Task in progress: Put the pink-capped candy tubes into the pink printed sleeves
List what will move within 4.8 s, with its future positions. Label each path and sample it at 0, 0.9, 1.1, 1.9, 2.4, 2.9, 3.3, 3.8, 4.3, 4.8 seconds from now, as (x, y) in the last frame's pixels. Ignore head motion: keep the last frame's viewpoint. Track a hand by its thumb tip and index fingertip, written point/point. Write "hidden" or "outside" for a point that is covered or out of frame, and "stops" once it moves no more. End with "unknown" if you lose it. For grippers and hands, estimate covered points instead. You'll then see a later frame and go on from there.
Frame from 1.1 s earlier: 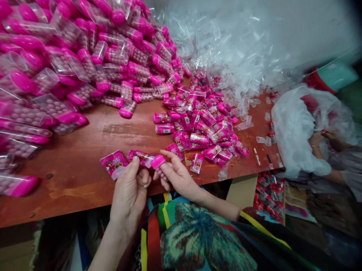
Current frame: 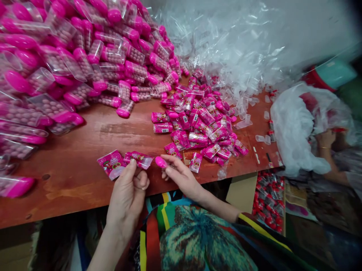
pink-capped candy tube: (163, 166) (161, 168) (160, 167) (158, 164) (156, 166) (157, 163) (196, 122) hidden hidden hidden
pink printed sleeve: (139, 160) (142, 157) (141, 156) (144, 157) (146, 160) (154, 161) (196, 122) hidden hidden hidden
pink-capped candy tube: (11, 186) (11, 186) (11, 186) (11, 186) (11, 186) (11, 186) (11, 186) outside (53, 180) (140, 174)
left hand: (141, 160)/(137, 172) (155, 162)/(156, 172) (155, 161)/(157, 172) (158, 163)/(160, 174) (158, 162)/(159, 175) (160, 162)/(161, 178) (161, 169)/(164, 166) (16, 202)/(1, 189) (54, 192)/(38, 181) (115, 185)/(116, 166)
right hand: (165, 169)/(161, 158) (156, 179)/(158, 156) (163, 170)/(159, 156) (162, 168)/(158, 154) (159, 174)/(158, 156) (161, 170)/(157, 157) (195, 144)/(201, 129) (175, 163)/(171, 153) (158, 160)/(149, 156) (136, 183)/(133, 175)

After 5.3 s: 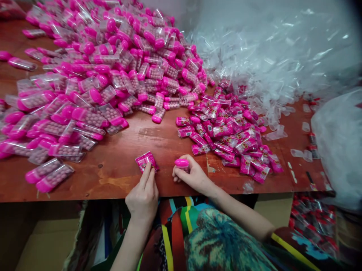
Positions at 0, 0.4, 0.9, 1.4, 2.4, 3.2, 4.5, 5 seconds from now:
pink-capped candy tube: (182, 165) (190, 156) (192, 158) (196, 159) (187, 172) (185, 170) (202, 147) hidden
pink printed sleeve: (147, 162) (175, 160) (175, 162) (175, 161) (179, 162) (179, 162) (203, 146) hidden
left hand: (154, 180)/(159, 168) (174, 171)/(167, 161) (182, 164)/(178, 176) (176, 160)/(171, 172) (190, 165)/(187, 185) (191, 167)/(188, 179) (183, 165)/(173, 152) unknown
right hand: (173, 170)/(177, 165) (179, 161)/(184, 155) (183, 164)/(182, 155) (193, 161)/(194, 158) (189, 173)/(182, 159) (188, 177)/(185, 158) (216, 148)/(211, 146) (163, 125)/(154, 119)

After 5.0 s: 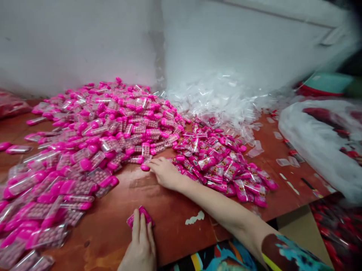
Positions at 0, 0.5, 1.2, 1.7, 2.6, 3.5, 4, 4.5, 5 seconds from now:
pink-capped candy tube: (147, 164) (150, 187) (188, 197) (190, 199) (191, 215) (188, 217) (181, 211) (188, 205) hidden
pink printed sleeve: hidden hidden (183, 215) (179, 214) (178, 210) (175, 206) (180, 208) (188, 204) hidden
right hand: (154, 174)/(145, 171) (151, 190)/(152, 184) (183, 209)/(184, 195) (182, 212)/(183, 197) (188, 217)/(185, 204) (191, 228)/(185, 205) (189, 218)/(183, 200) (198, 209)/(188, 197) (149, 239)/(140, 223)

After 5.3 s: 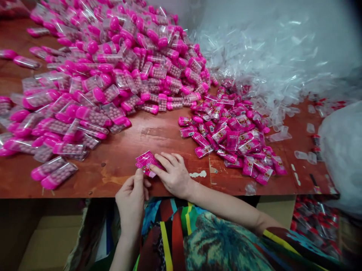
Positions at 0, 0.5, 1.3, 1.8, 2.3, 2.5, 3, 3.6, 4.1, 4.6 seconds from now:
pink-capped candy tube: hidden hidden hidden hidden hidden hidden hidden hidden (196, 101) (189, 147)
pink printed sleeve: (148, 163) (167, 156) (169, 160) (174, 153) (168, 158) (171, 162) (171, 162) (169, 163) (158, 166) (154, 164)
left hand: (144, 173)/(149, 182) (169, 164)/(167, 172) (174, 163)/(172, 173) (178, 156)/(175, 170) (169, 163)/(162, 169) (171, 165)/(165, 175) (172, 165)/(166, 175) (168, 166)/(165, 178) (157, 166)/(153, 176) (154, 167)/(151, 176)
right hand: (158, 175)/(150, 167) (171, 161)/(170, 150) (173, 162)/(170, 153) (180, 155)/(173, 146) (201, 95)/(195, 92) (191, 99)/(188, 94) (190, 89)/(192, 85) (200, 88)/(198, 85) (199, 105)/(194, 99) (181, 161)/(176, 161)

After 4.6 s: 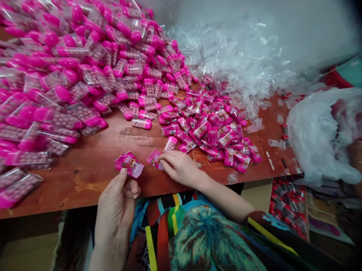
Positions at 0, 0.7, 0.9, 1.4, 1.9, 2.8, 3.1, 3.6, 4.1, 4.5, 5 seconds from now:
pink-capped candy tube: (170, 145) (165, 146) (164, 147) (167, 167) (165, 162) (169, 167) (167, 164) (165, 164) (166, 162) (166, 159) hidden
pink printed sleeve: (132, 166) (149, 162) (150, 164) (144, 159) (147, 154) (154, 156) (152, 155) (150, 155) (161, 158) (163, 157) hidden
left hand: (132, 169)/(130, 179) (150, 165)/(146, 175) (151, 167)/(151, 177) (135, 162)/(141, 171) (150, 158)/(146, 166) (168, 160)/(165, 174) (165, 159)/(163, 174) (163, 159)/(168, 173) unknown
right hand: (163, 160)/(158, 160) (166, 154)/(164, 142) (165, 155)/(164, 145) (170, 162)/(164, 159) (169, 162)/(165, 153) (170, 166)/(166, 155) (173, 170)/(170, 158) (171, 169)/(167, 159) (172, 166)/(169, 157) (175, 162)/(171, 157) (163, 159)/(162, 156)

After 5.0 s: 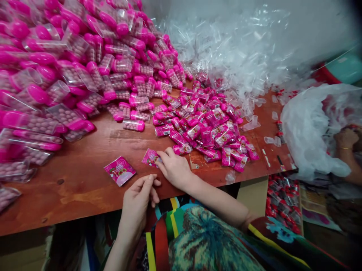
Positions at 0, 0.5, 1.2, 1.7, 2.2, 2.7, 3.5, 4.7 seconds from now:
pink printed sleeve: (151, 158) (153, 157) (147, 171) (126, 171) (132, 163) (152, 169) (155, 165) (155, 160)
pink-capped candy tube: (134, 125) (134, 125) (134, 125) (128, 126) (158, 155) (180, 165) (175, 172) (171, 168)
left hand: (156, 176)/(158, 180) (157, 167)/(153, 164) (150, 169)/(149, 185) (127, 172)/(128, 186) (135, 170)/(134, 175) (156, 167)/(154, 172) (159, 165)/(158, 171) (159, 160)/(159, 166)
right hand: (157, 164)/(157, 160) (159, 157)/(161, 155) (151, 166)/(151, 164) (133, 132)/(133, 127) (153, 161)/(151, 155) (176, 159)/(177, 162) (180, 165)/(173, 173) (173, 178)/(170, 163)

